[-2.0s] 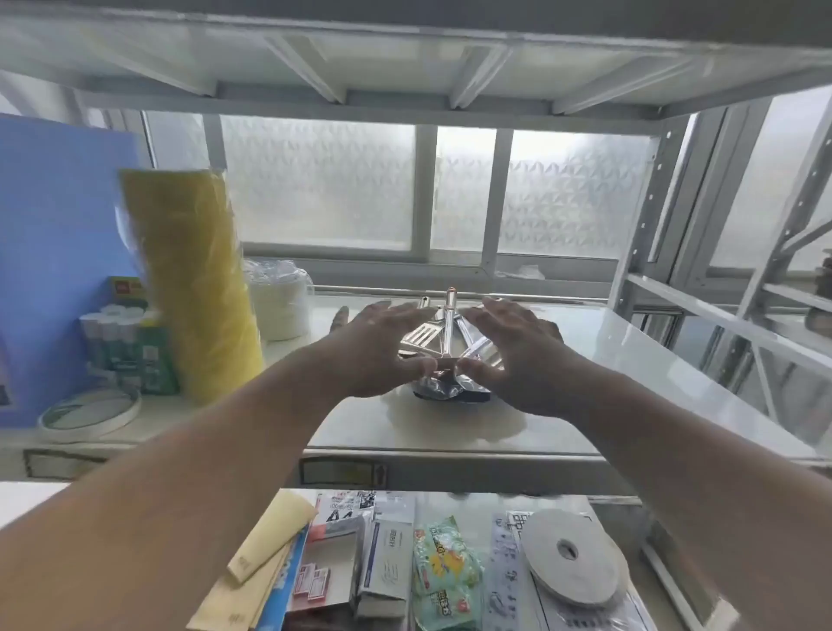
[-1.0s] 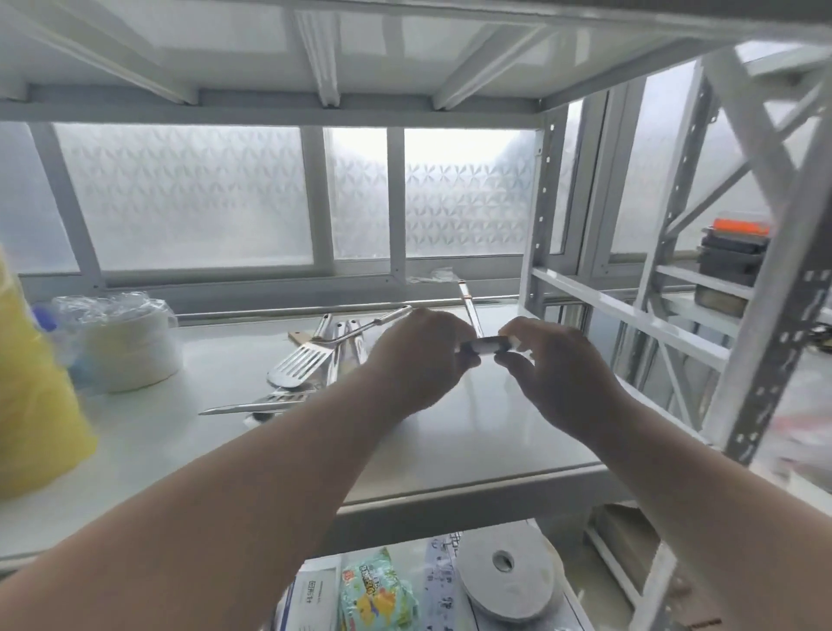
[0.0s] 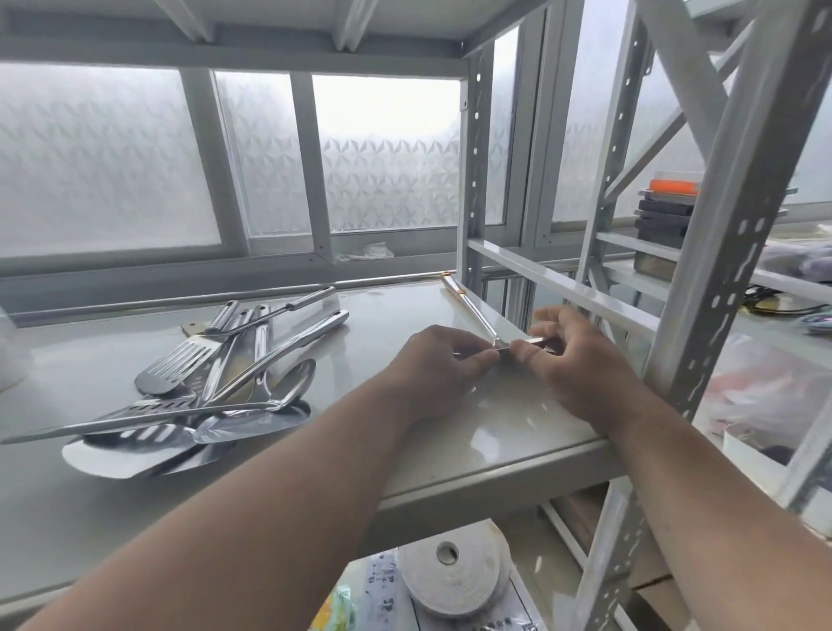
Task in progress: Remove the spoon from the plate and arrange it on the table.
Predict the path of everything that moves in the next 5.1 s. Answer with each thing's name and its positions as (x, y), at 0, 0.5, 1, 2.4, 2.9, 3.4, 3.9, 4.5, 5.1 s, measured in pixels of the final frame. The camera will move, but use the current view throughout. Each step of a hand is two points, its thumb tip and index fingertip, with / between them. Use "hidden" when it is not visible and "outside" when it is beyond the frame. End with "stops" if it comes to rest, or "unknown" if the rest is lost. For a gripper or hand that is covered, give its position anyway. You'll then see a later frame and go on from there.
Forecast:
steel turner with orange handle: (491, 332) (489, 314) stops
small steel ladle: (195, 412) (195, 412) (195, 412) (421, 289) (437, 319) (442, 302) (454, 328) (464, 331) (451, 322)
slotted steel turner: (224, 334) (224, 334) (224, 334) (224, 334) (224, 334) (224, 334) (224, 334) (224, 334) (205, 332)
left hand: (493, 350)/(497, 354) (492, 364)/(481, 337) (345, 341)/(346, 304) (451, 276)/(403, 261) (453, 308)/(389, 277) (450, 325)/(443, 324) (464, 331)/(456, 334) (469, 331)/(453, 334) (282, 334)/(287, 312)
right hand: (512, 340)/(533, 316) (515, 341)/(532, 309) (360, 337)/(369, 293) (492, 291)/(482, 300) (459, 330)/(453, 320) (474, 327)/(472, 327) (477, 327)/(501, 329) (470, 329)/(491, 335) (324, 331)/(353, 315)

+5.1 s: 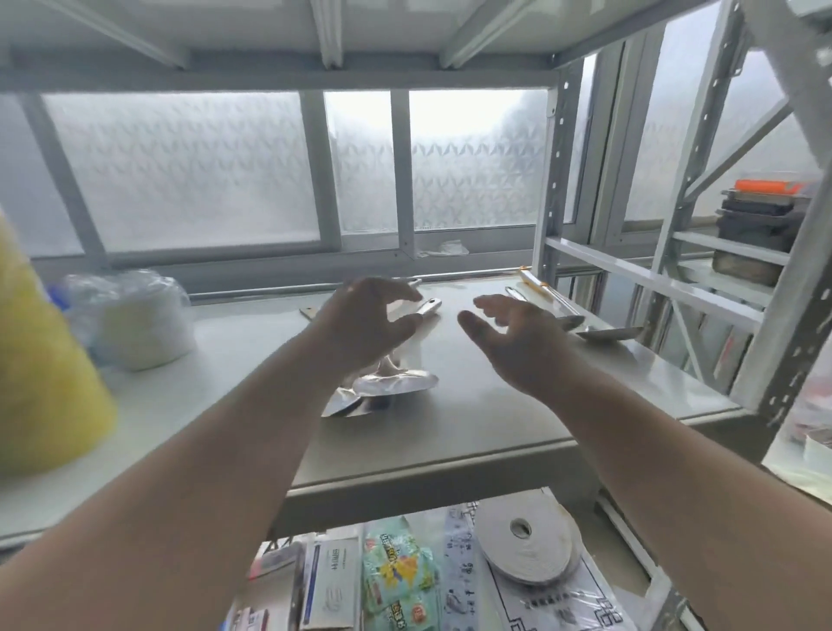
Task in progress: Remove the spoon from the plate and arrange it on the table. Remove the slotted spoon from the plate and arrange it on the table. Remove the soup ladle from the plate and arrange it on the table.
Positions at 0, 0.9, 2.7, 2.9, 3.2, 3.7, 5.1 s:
slotted steel turner: (344, 312) (321, 310) (474, 306) (477, 317) (470, 326) (489, 327) (487, 319)
slotted steel turner: (337, 362) (337, 362) (337, 362) (337, 362) (337, 362) (337, 362) (207, 336)
left hand: (425, 315)/(423, 298) (324, 337)/(321, 327) unknown
right hand: (461, 313)/(474, 302) (323, 333)/(341, 305) (489, 361)/(486, 329) (489, 362)/(484, 349) (512, 356)/(507, 365) (515, 359)/(506, 362) (233, 370)/(243, 356)

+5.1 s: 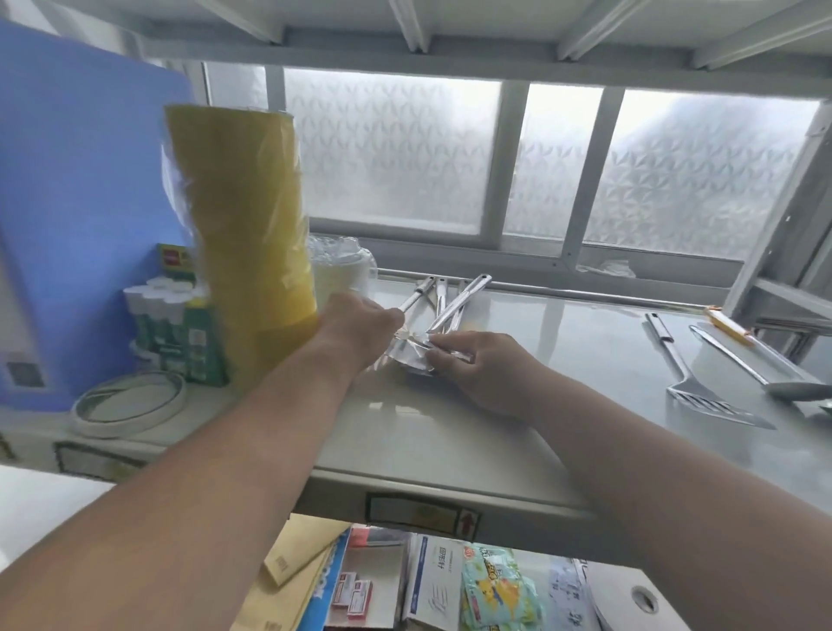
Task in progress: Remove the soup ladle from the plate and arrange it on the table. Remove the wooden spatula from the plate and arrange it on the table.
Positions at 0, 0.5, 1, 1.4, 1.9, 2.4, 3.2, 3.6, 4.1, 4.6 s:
slotted steel turner: (400, 312) (554, 270) (668, 353) (684, 362) (680, 366) (662, 347) stops
solid steel spatula: (441, 319) (441, 319) (441, 319) (441, 319) (441, 319) (441, 319) (434, 325) (428, 320) (480, 287) (569, 328)
left hand: (392, 325)/(386, 328) (524, 285)/(530, 308) (674, 368)/(672, 378) (692, 394)/(700, 399) (692, 396)/(691, 392) (627, 368)/(621, 337) (451, 336)/(425, 355) (374, 339)/(387, 323) (437, 299)/(456, 283) (593, 345)/(595, 339)
right hand: (428, 352)/(428, 339) (537, 307)/(547, 273) (714, 389)/(694, 372) (710, 402)/(696, 403) (717, 400)/(711, 407) (671, 381)/(660, 362) (468, 360)/(456, 361) (478, 367)/(464, 360) (497, 360)/(510, 288) (640, 374)/(618, 355)

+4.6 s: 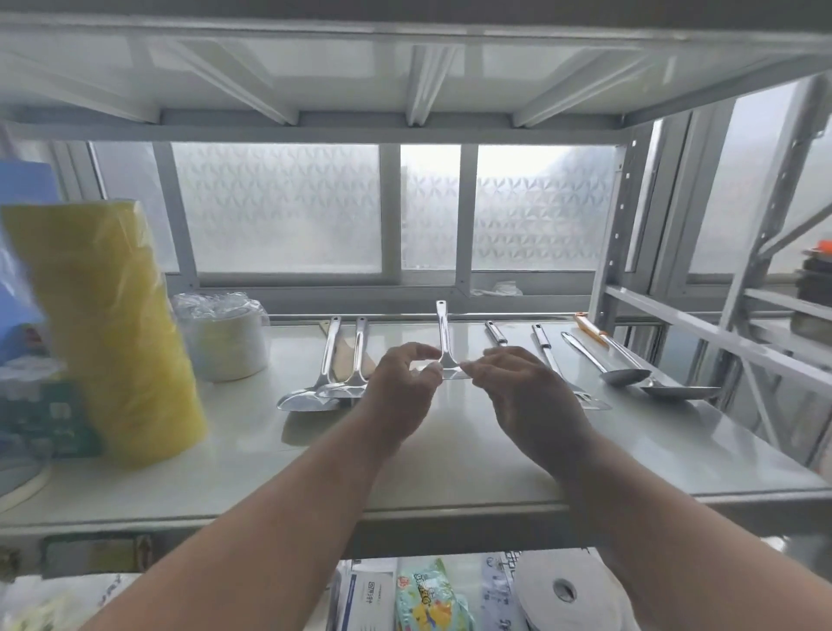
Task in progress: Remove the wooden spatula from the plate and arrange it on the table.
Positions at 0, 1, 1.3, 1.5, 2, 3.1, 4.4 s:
solid steel spatula: (445, 349) (451, 377) (450, 378) (429, 374) stops
solid steel spatula: (358, 368) (358, 368) (358, 368) (358, 368) (348, 364) (451, 354) (453, 372)
left hand: (439, 363)/(446, 357) (457, 404)/(466, 404) (460, 404)/(459, 397) (439, 393)/(433, 379) (330, 393)/(338, 390) (438, 371)/(440, 372) (436, 398)/(427, 401)
right hand: (486, 382)/(465, 368) (465, 405)/(482, 370) (466, 406)/(479, 372) (456, 405)/(462, 372) (326, 380)/(338, 359) (463, 368)/(464, 373) (455, 397)/(460, 401)

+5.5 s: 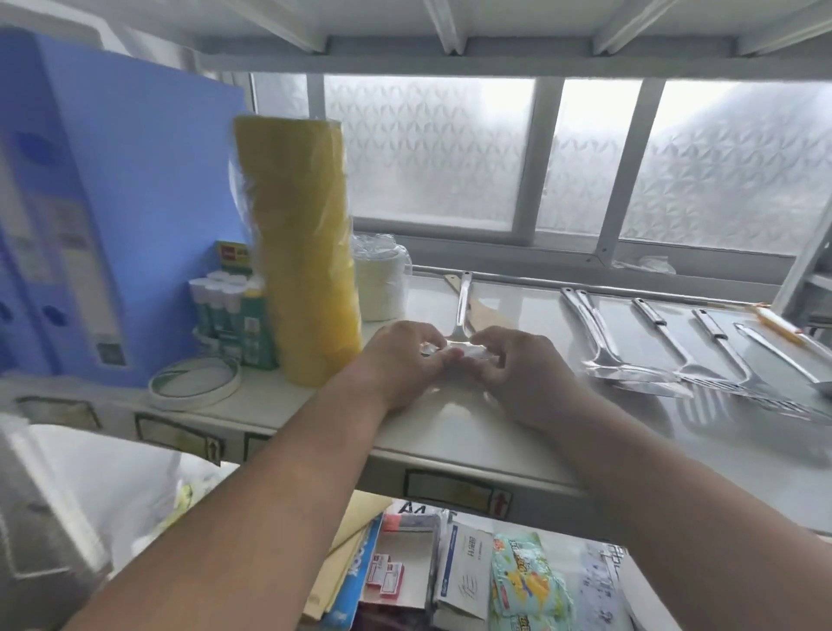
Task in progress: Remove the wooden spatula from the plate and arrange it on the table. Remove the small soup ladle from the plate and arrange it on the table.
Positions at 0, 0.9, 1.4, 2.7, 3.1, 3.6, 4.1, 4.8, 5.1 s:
solid steel spatula: (459, 327) (480, 310) (610, 301) (594, 338) (589, 332) (584, 325) stops
wooden spatula: (478, 311) (478, 311) (478, 311) (478, 311) (478, 311) (486, 313) (465, 325) stops
left hand: (460, 350)/(448, 344) (492, 346)/(473, 331) (636, 337)/(607, 340) (621, 369)/(593, 360) (518, 307)/(504, 294) (475, 327)/(477, 322) (471, 329)/(459, 319) (563, 334)/(558, 314) (645, 427)/(632, 375)
right hand: (463, 357)/(469, 338) (505, 339)/(508, 343) (656, 334)/(665, 338) (636, 375)/(632, 373) (532, 308)/(532, 293) (500, 338)/(511, 338) (472, 350)/(470, 353) (595, 330)/(591, 306) (642, 414)/(631, 365)

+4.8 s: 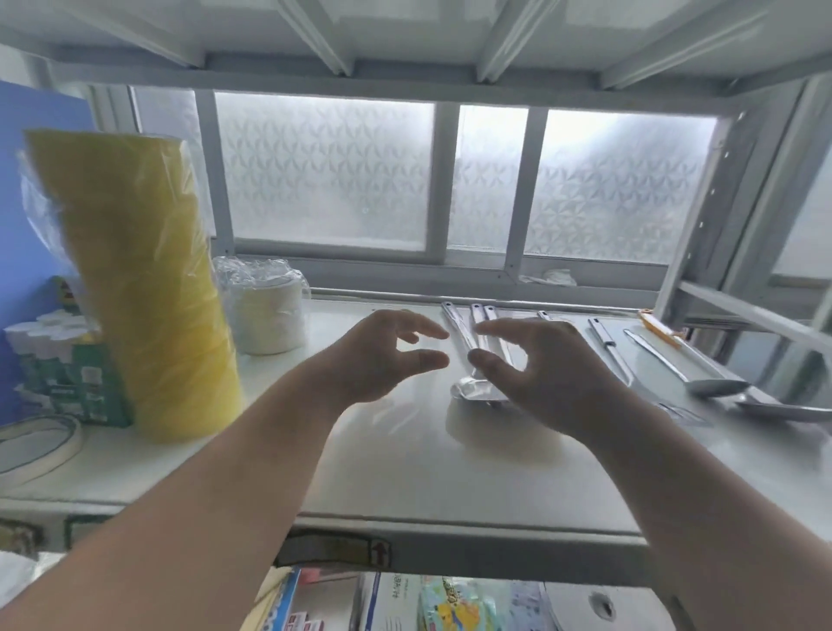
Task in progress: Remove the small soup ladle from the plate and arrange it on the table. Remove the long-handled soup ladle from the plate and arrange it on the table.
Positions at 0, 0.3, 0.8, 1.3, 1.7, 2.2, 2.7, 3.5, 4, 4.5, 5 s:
steel turner with orange handle: (712, 367) (712, 367) (712, 367) (712, 367) (712, 367) (712, 367) (712, 367) (693, 364) (676, 370) (676, 338) (589, 365)
small steel ladle: (675, 367) (675, 367) (675, 367) (675, 367) (675, 367) (675, 367) (675, 367) (668, 353) (632, 369) (643, 394) (643, 394)
slotted steel turner: (624, 370) (624, 370) (624, 370) (624, 370) (622, 351) (599, 361) (532, 355) stops
slotted steel turner: (545, 316) (545, 316) (545, 316) (545, 316) (598, 359) (561, 355) (493, 339) (495, 355) stops
solid steel spatula: (467, 341) (467, 341) (434, 352) (391, 336) (389, 347) (389, 347) (389, 347) (389, 347) (389, 347) (389, 347) hidden
solid steel spatula: (501, 341) (501, 341) (474, 357) (429, 349) (432, 355) (432, 355) (432, 355) (432, 355) (432, 355) (432, 355) hidden
solid steel spatula: (482, 338) (482, 338) (448, 351) (405, 340) (400, 350) (400, 350) (400, 350) (400, 350) (400, 350) (400, 350) hidden
left hand: (449, 357)/(447, 336) (527, 445)/(518, 392) (448, 406)/(465, 391) (420, 413)/(423, 380) (611, 423)/(601, 379) (565, 395)/(571, 393) (548, 410)/(532, 383) (680, 401)/(701, 407) (635, 389)/(632, 401) (626, 374)/(624, 310) (499, 351)/(515, 350)
right hand: (473, 352)/(473, 326) (520, 434)/(512, 384) (479, 402)/(443, 385) (450, 403)/(434, 367) (638, 417)/(621, 363) (608, 408)/(569, 389) (565, 413)/(538, 373) (764, 423)/(726, 395) (703, 418)/(672, 405) (737, 405)/(750, 396) (722, 441)/(764, 428)

